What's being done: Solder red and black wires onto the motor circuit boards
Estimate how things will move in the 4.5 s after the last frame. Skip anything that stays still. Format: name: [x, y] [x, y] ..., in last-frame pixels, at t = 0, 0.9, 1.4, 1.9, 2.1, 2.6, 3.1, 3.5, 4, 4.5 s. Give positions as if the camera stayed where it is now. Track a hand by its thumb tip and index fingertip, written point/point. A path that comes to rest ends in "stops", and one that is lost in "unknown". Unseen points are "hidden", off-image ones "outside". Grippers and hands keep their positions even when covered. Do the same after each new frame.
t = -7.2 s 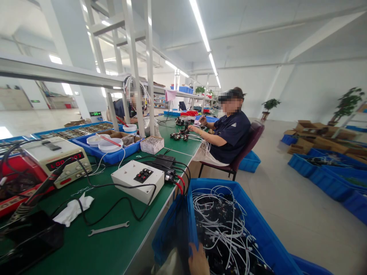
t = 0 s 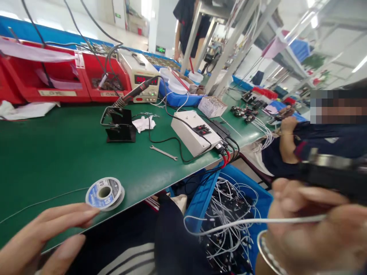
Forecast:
black motor circuit board assembly: [335, 174] [101, 188] [97, 189] [98, 190] [100, 190] [90, 192] stops
black and red soldering iron: [136, 91] [131, 92] [149, 89] [121, 177] [128, 175] [113, 176] [106, 180] [106, 179] [104, 177] [98, 176]
right hand: [315, 206]/[269, 194] [127, 79]/[132, 94] [142, 87]/[151, 90] [118, 196]/[113, 180] [123, 191]/[127, 175] [116, 197]/[101, 186] [106, 201]/[93, 189] [107, 199]/[94, 187] [103, 198]/[95, 183] [106, 202]/[89, 194]

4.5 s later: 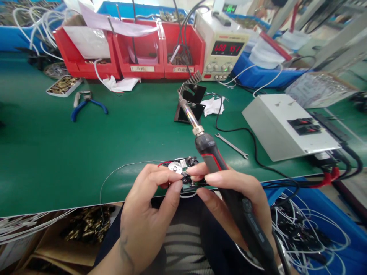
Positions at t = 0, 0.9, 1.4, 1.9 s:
black and red soldering iron: [218, 168] [198, 183] [204, 175] [201, 175]
left hand: [173, 182]/[180, 183] [171, 176]/[171, 186] [172, 177]/[170, 186] [170, 178]/[173, 184]
right hand: [198, 192]/[202, 185] [189, 206]/[183, 195] [191, 193]/[185, 179] [184, 188]/[182, 179]

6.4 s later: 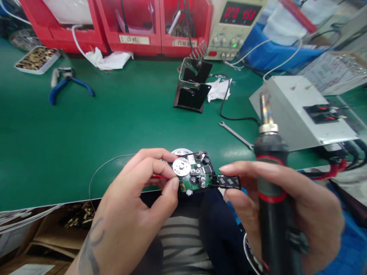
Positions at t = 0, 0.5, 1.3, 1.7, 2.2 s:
black and red soldering iron: hidden [261, 187] [224, 184] [226, 179] [226, 180]
left hand: [171, 177]/[174, 183] [176, 181]/[185, 191] [175, 177]/[177, 187] [175, 174]/[176, 186] [177, 177]/[180, 185]

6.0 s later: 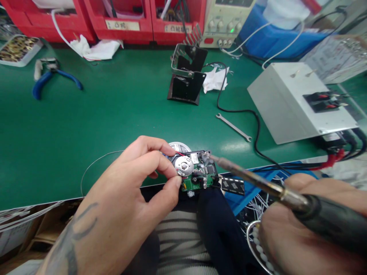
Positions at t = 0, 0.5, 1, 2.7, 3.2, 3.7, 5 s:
black motor circuit board assembly: [193, 170] [193, 170] [179, 163] stops
black and red soldering iron: hidden [263, 185] [239, 146] hidden hidden [314, 196] [271, 192]
thin silver solder wire: [91, 166] [91, 166] [91, 166] [121, 244] [171, 231] [150, 183] [149, 172]
left hand: [174, 172]/[173, 184] [171, 172]/[173, 185] [106, 217]/[112, 195] [89, 213]/[112, 213] [156, 231]/[171, 214] [126, 182]/[131, 196] [124, 175]/[127, 190]

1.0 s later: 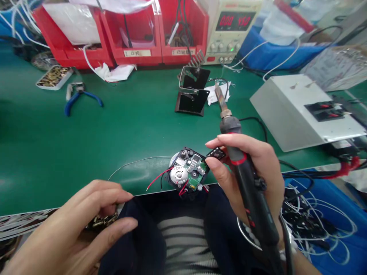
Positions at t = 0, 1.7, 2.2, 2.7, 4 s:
black and red soldering iron: [239, 157] [280, 209] [292, 204] [302, 200] [270, 198]
thin silver solder wire: [118, 169] [152, 228] [186, 222] [164, 187] [163, 179]
left hand: [122, 220]/[127, 200] [116, 213]/[132, 214] [172, 228]/[184, 214] [144, 187]/[148, 200] [142, 181]/[144, 195]
right hand: [206, 161]/[217, 140] [226, 237]/[260, 195] unknown

